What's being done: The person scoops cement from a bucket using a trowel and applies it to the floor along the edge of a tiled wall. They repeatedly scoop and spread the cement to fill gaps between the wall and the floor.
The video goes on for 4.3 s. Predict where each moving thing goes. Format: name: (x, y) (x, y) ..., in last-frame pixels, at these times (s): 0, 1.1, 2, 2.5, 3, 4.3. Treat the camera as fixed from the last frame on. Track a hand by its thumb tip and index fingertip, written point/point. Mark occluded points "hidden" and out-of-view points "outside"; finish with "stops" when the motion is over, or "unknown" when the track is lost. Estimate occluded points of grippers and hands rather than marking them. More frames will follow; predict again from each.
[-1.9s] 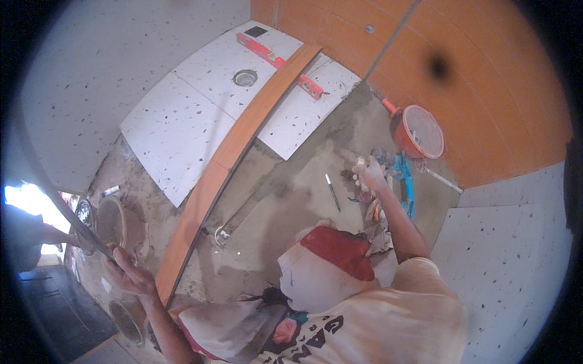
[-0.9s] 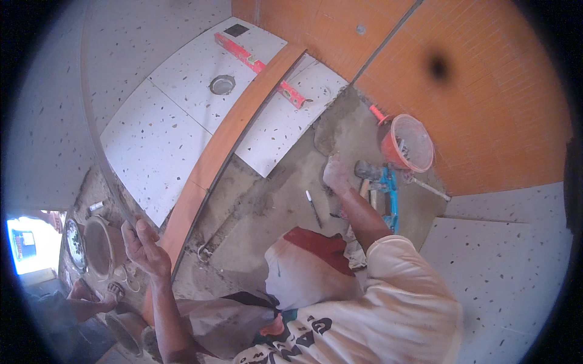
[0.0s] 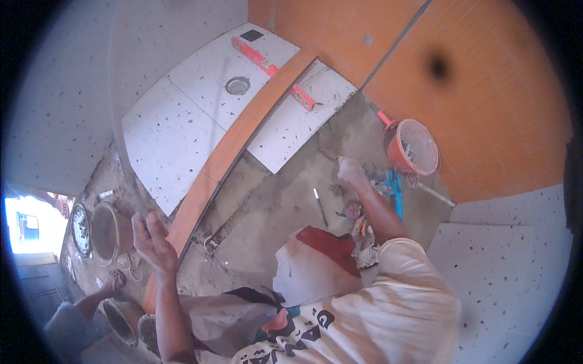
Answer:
wooden-handled trowel: (335, 156) (346, 148) (345, 153) (349, 148) (342, 151) (339, 171)
long thin metal trim strip: (117, 127) (144, 113) (144, 119) (150, 117) (158, 113) (90, 176)
left hand: (150, 214)/(156, 217) (161, 202)/(167, 207) (162, 204)/(168, 209) (165, 205)/(170, 211) (171, 198)/(175, 205) (122, 244)/(127, 243)
right hand: (342, 170)/(342, 165) (351, 161)/(351, 157) (353, 170)/(355, 165) (359, 163)/(360, 159) (355, 166)/(354, 162) (347, 188)/(350, 182)

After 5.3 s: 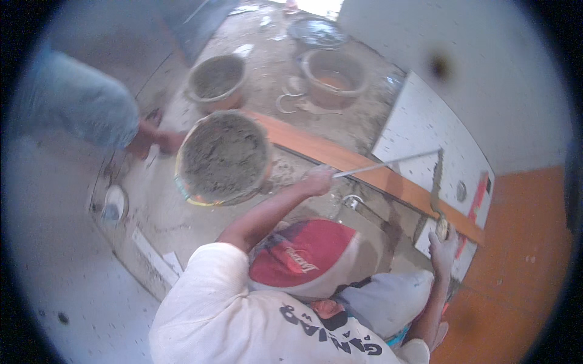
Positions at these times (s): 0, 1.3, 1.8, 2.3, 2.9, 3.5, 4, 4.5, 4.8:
wooden-handled trowel: (437, 206) (269, 151) (283, 148) (283, 148) (283, 148) (288, 145) (295, 157) (300, 162) (300, 156)
long thin metal trim strip: (383, 164) (365, 155) stops
orange cement bucket with yellow handle: (224, 158) (252, 157) (261, 151) (256, 152) (255, 154) (263, 155) stops
left hand: (334, 182)/(332, 174) (208, 142)/(211, 147) (220, 136)/(224, 141) (218, 135)/(220, 140) (222, 132)/(224, 138) (231, 133)/(232, 136) stops
right hand: (434, 234)/(443, 224) (283, 159)/(283, 155) (343, 80)/(339, 83) (337, 87)/(338, 90) (276, 138)/(279, 131) (311, 167)/(315, 152) (321, 173)/(322, 164) (326, 188)/(324, 176) (322, 185)/(321, 168)

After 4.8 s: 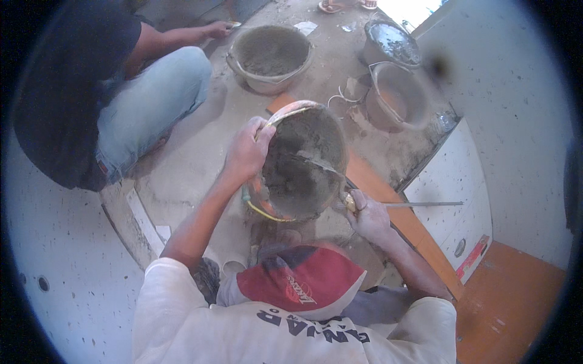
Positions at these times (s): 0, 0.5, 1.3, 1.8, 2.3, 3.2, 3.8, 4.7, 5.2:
wooden-handled trowel: (339, 177) (339, 192) (373, 221) (334, 202) (373, 184) (335, 191) (321, 199) (321, 205) (396, 269)
orange cement bucket with yellow handle: (298, 162) (298, 162) (300, 165) (296, 164) (288, 166) (295, 167) (297, 169) (298, 160) (230, 141)
left hand: (271, 128)/(267, 132) (268, 126)/(266, 131) (259, 120)/(259, 121) (255, 121)/(253, 123) (262, 123)/(260, 123) (270, 129)/(269, 128) (266, 130)/(266, 127) (245, 128)/(246, 128) (185, 131)/(181, 126)
right hand: (349, 211)/(354, 194) (351, 221)/(355, 221) (385, 244)/(389, 242) (341, 220)/(351, 205) (400, 197)/(400, 185) (365, 195)/(364, 181) (345, 199)/(348, 194) (343, 226)/(342, 205) (390, 293)/(394, 281)

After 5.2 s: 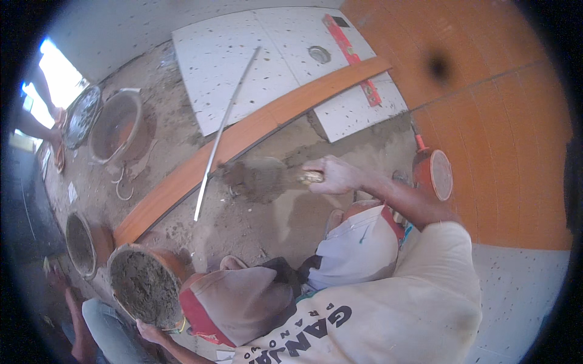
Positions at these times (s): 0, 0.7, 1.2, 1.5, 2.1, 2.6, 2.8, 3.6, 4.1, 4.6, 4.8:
wooden-handled trowel: (278, 178) (396, 149) (381, 138) (383, 143) (388, 150) (366, 175) (357, 176) (359, 168) (369, 164) (368, 167) (376, 169)
orange cement bucket with yellow handle: (148, 287) (261, 225) stops
left hand: (139, 319)/(137, 318) (182, 144)/(176, 131) (309, 151)/(310, 141) (333, 161)/(333, 153) (305, 179)/(303, 168) (316, 169)/(315, 156) (322, 168)/(321, 155) (328, 168)/(327, 156) (332, 166)/(332, 154) (332, 169)/(332, 155) (331, 171)/(331, 157)
right hand: (313, 188)/(304, 174) (400, 161)/(401, 147) (390, 137)/(390, 136) (394, 147)/(394, 145) (396, 163)/(399, 158) (363, 188)/(361, 194) (350, 188)/(352, 194) (358, 182)/(362, 183) (381, 175)/(381, 176) (379, 188)/(383, 184) (384, 179)/(387, 185)

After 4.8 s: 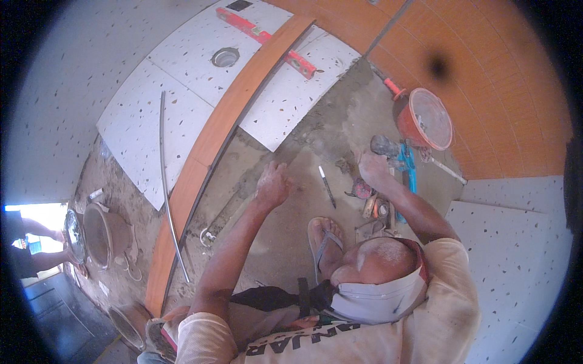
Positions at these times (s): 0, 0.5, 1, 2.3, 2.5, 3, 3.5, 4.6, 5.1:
wooden-handled trowel: (344, 148) (349, 139) (331, 137) (321, 148) (312, 155) (324, 153) (328, 146) (315, 164) (328, 154)
left hand: (289, 181)/(283, 166) (289, 188)/(283, 175) (290, 197)/(284, 176) (294, 200)/(287, 176) (289, 198)/(283, 176) (290, 198)/(283, 176) (291, 198)/(284, 176) (288, 195)/(280, 176) (288, 194)/(282, 176)
right hand: (358, 158)/(366, 160) (362, 149)/(367, 151) (331, 152)/(334, 158) (322, 168)/(329, 172) (311, 175)/(318, 181) (324, 168)/(328, 174) (327, 153)/(329, 156) (315, 179)/(319, 186) (348, 171)/(354, 166)

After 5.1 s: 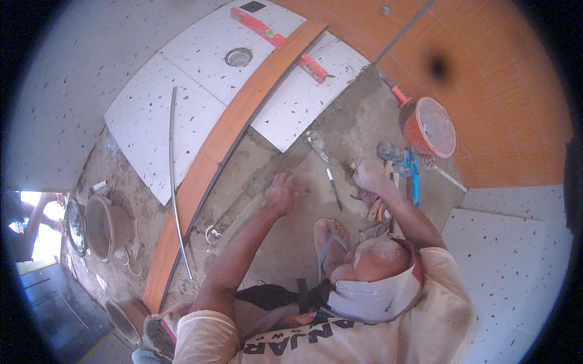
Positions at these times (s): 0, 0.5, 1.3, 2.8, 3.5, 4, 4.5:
wooden-handled trowel: (337, 157) (355, 134) (361, 129) (159, 317) (166, 313) (168, 314) (163, 286)
orange cement bucket with yellow handle: (158, 331) (158, 331) (158, 331) (179, 337) (171, 352) (172, 351) (187, 330)
left hand: (296, 195)/(291, 177) (295, 194)/(289, 176) (282, 178)/(276, 169) (188, 358)/(196, 354) (178, 360)/(183, 355) (178, 360)/(181, 354) (192, 358)/(193, 354)
right hand: (356, 175)/(361, 170) (373, 147)/(374, 142) (367, 145)/(372, 144) (151, 301)/(147, 298) (147, 302)/(147, 298) (154, 300)/(150, 299) (164, 278)/(153, 267)

